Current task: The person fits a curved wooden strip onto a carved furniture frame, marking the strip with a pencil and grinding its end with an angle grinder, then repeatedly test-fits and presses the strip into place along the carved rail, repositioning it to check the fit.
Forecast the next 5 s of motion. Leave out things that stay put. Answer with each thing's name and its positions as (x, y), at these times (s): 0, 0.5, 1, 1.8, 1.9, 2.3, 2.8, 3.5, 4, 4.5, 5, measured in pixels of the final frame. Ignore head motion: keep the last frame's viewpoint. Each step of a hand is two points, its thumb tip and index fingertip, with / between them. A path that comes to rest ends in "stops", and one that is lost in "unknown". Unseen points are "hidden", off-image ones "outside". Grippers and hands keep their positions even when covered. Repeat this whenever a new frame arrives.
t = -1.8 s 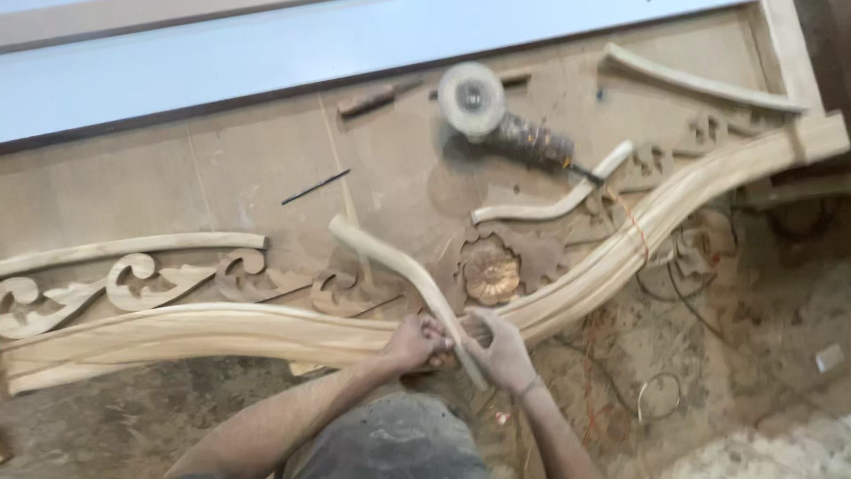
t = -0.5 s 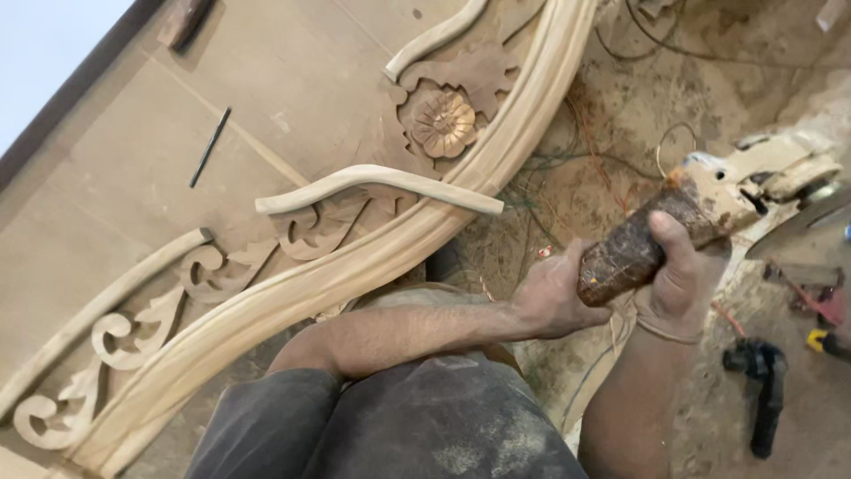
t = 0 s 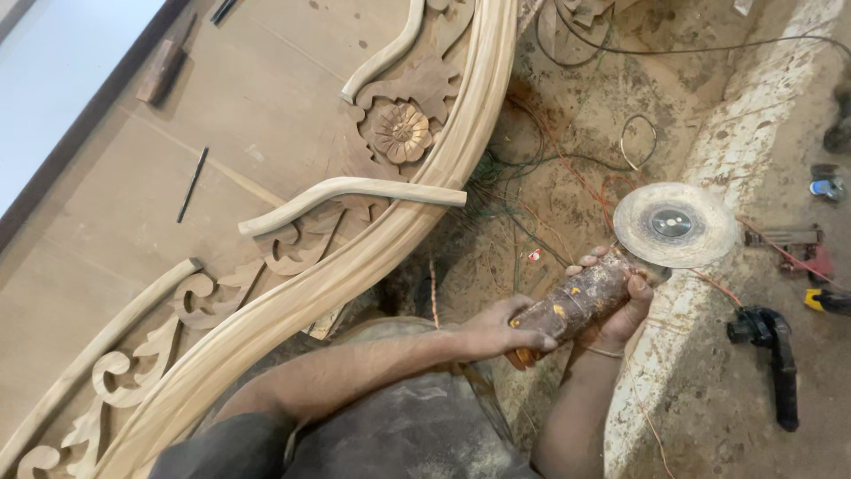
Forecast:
S-curved wooden strip: (348, 185) (348, 185) (377, 175) stops
angle grinder: (605, 282) (581, 278) (558, 314) (504, 290) (504, 290) (503, 292) (498, 289) (495, 296) (497, 288) (496, 292) (501, 296)
left hand: (544, 346)/(534, 313) (490, 315)/(485, 303) (456, 208)/(465, 189) (458, 208)/(467, 190) (460, 208)/(468, 190) (464, 209)/(471, 189) (465, 208)/(472, 189) (462, 208)/(470, 189) (460, 210)/(467, 191) (459, 208)/(468, 190) (450, 201)/(466, 178)
right hand: (641, 283)/(620, 250) (597, 268)/(598, 256) (564, 304)/(566, 288) (496, 279)/(503, 266) (497, 279)/(502, 265) (496, 283)/(501, 268) (491, 276)/(500, 265) (486, 281)/(498, 265) (491, 274)/(499, 263) (491, 281)/(497, 266) (495, 273)/(499, 262)

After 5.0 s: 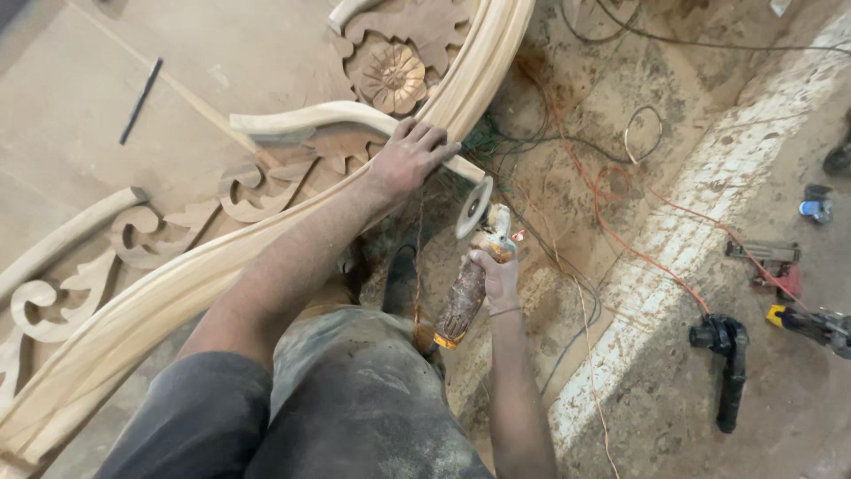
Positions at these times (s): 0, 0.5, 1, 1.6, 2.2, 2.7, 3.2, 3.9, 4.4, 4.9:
S-curved wooden strip: (359, 113) (358, 109) (358, 109) (341, 115) (259, 220) (249, 135) (249, 137) (249, 124) (244, 128) (254, 137)
angle grinder: (476, 273) (601, 221) outside outside outside outside stops
S-curved wooden strip: (351, 8) (351, 8) (351, 8) (351, 8) (351, 8) outside outside outside outside outside
left hand: (436, 163)/(457, 139) (517, 301)/(567, 273) (614, 105)/(581, 77) (379, 110)/(327, 127) (281, 221)/(265, 207) (265, 150)/(263, 139) (325, 64)/(309, 59) (338, 41)/(321, 36) (339, 50)/(322, 45) (340, 43)/(324, 39)
right hand: (474, 247)/(480, 236) (614, 210)/(592, 199) outside outside outside (374, 19)/outside (368, 21)/(355, 2) (359, 26)/outside outside outside

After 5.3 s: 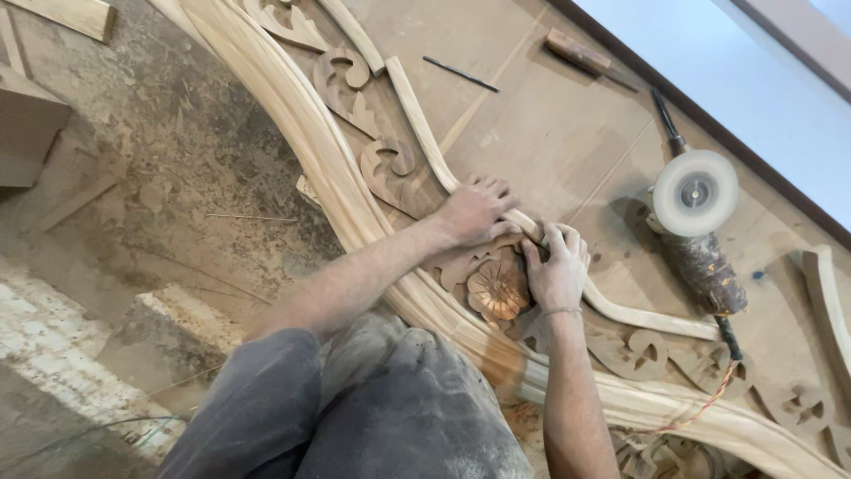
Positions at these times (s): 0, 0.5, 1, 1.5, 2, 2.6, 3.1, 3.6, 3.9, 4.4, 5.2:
S-curved wooden strip: (445, 180) (453, 183) (461, 183) (457, 187) (448, 189) (437, 180) (441, 191) (432, 181) (428, 181) (434, 185) (451, 190)
long arched wooden strip: (343, 20) outside outside outside outside outside outside (361, 33) (361, 33) (361, 33) outside
left hand: (515, 226)/(512, 202) (390, 82)/(391, 42) (399, 77)/(411, 56) (401, 88)/(413, 79) (392, 96)/(403, 83) (382, 96)/(395, 81) (397, 120)/(414, 103) (520, 241)/(530, 225) (514, 242)/(527, 226) (519, 240)/(526, 221) (392, 94)/(393, 64)
right hand: (526, 244)/(541, 223) (530, 238)/(540, 221) (539, 240)/(549, 224) (541, 248)/(551, 231) (535, 249)/(543, 231) (529, 249)/(542, 233) (544, 259)/(554, 241) (538, 252)/(544, 235) (535, 254)/(541, 237) (537, 248)/(543, 231) (549, 250)/(560, 237)

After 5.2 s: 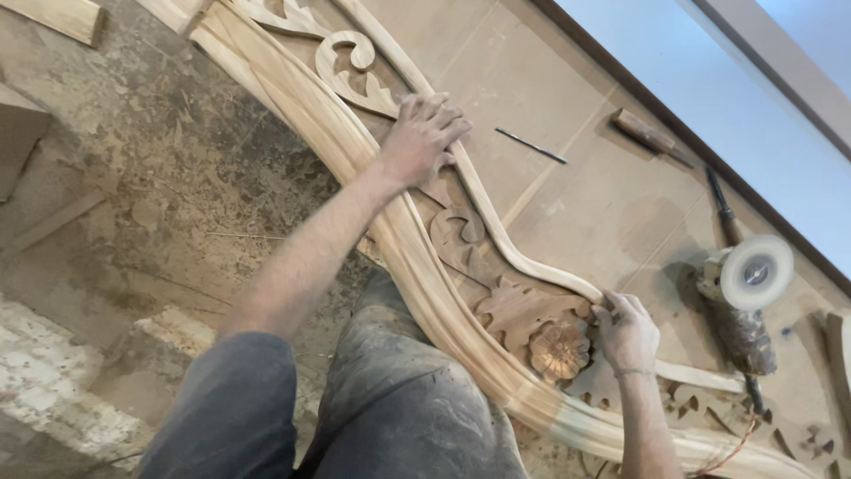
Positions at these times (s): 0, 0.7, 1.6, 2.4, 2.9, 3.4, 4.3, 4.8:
S-curved wooden strip: (505, 249) (507, 253) (495, 255) (488, 246) (489, 248) (485, 251) (556, 265) (526, 252)
long arched wooden strip: (382, 40) (356, 9) (366, 11) (405, 58) (416, 74) (411, 74) (390, 39) (374, 33)
left hand: (454, 155)/(458, 128) (454, 167)/(462, 148) (434, 164)/(445, 149) (423, 159)/(438, 143) (415, 156)/(430, 140) (405, 154)/(419, 142) (363, 62)/(359, 21) (306, 5)/outside
right hand: (596, 307)/(605, 294) (599, 316)/(608, 303) (597, 323)/(600, 305) (587, 319)/(595, 302) (595, 327)/(605, 303) (587, 325)/(600, 304) (475, 186)/(492, 171) (457, 166)/(471, 154)

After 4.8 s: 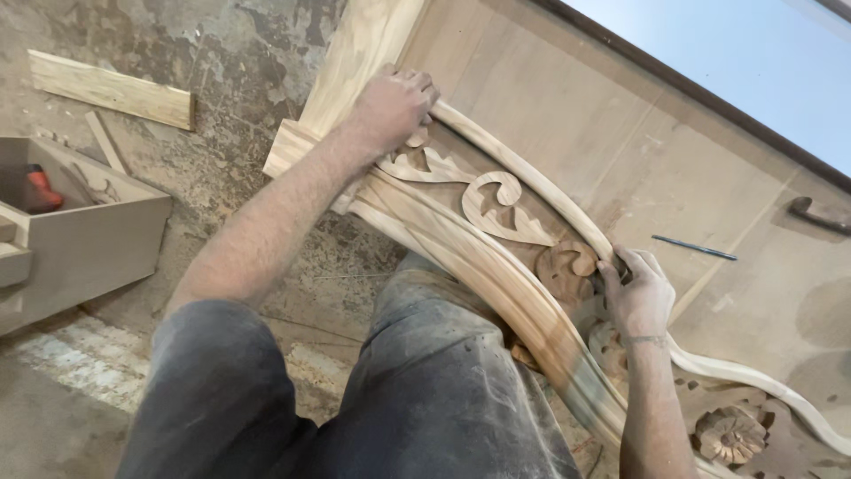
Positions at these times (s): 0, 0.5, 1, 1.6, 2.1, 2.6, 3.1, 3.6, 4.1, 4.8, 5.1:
S-curved wooden strip: (705, 367) (699, 364) (693, 360) stops
long arched wooden strip: (521, 169) (521, 174) (509, 173) (513, 175) (518, 175) (515, 176) (517, 175) (510, 168) (503, 161) (523, 173) (518, 167)
left hand: (426, 120)/(426, 97) (406, 101)/(422, 97) (408, 120)/(410, 103) (410, 114)/(413, 99) (411, 118)/(411, 98) (411, 116)/(407, 100) (441, 137)/(446, 115) (456, 159)/(464, 123) (567, 234)/(582, 212) (526, 188)/(520, 163) (499, 166)/(495, 139)
right hand: (603, 262)/(617, 246) (604, 265)/(619, 251) (602, 273)/(616, 259) (599, 271)/(613, 255) (598, 269)/(614, 254) (597, 269)/(612, 254) (597, 267)/(611, 253) (606, 275)/(627, 260) (602, 277)/(620, 263) (600, 269)/(617, 254) (602, 269)/(620, 251)

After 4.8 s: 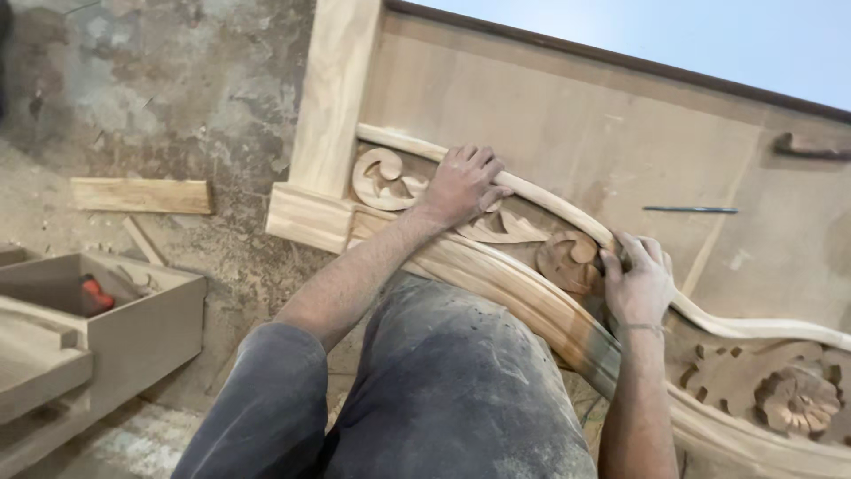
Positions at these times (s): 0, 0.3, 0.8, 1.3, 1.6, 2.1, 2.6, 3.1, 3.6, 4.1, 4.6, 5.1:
S-curved wooden strip: (718, 326) (716, 326) (715, 327) (713, 326) (715, 327) (704, 324) (706, 326) (692, 318) (693, 315) (692, 311) (700, 305) (712, 296)
long arched wooden strip: (503, 180) (496, 175) (483, 179) (481, 178) (483, 178) (472, 175) (484, 179) (473, 172) (471, 168) (507, 178) hidden hidden
left hand: (508, 193)/(496, 172) (477, 179)/(467, 155) (472, 188)/(465, 163) (467, 188)/(461, 160) (465, 188)/(460, 161) (457, 185)/(454, 162) (497, 197)/(495, 171) (592, 255)/(602, 233) (599, 252)/(605, 229) (597, 245)/(605, 227) (615, 246)/(607, 219) (628, 227)/(622, 205)
right hand: (604, 253)/(616, 234) (606, 252)/(619, 231) (603, 258)/(618, 238) (600, 256)/(614, 236) (599, 255)/(611, 235) (592, 253)/(602, 233) (591, 255)/(610, 233) (787, 351)/(819, 332) (813, 335)/(824, 320) (817, 338)/(824, 323) (828, 337)/(832, 320) (843, 333)/(845, 313)

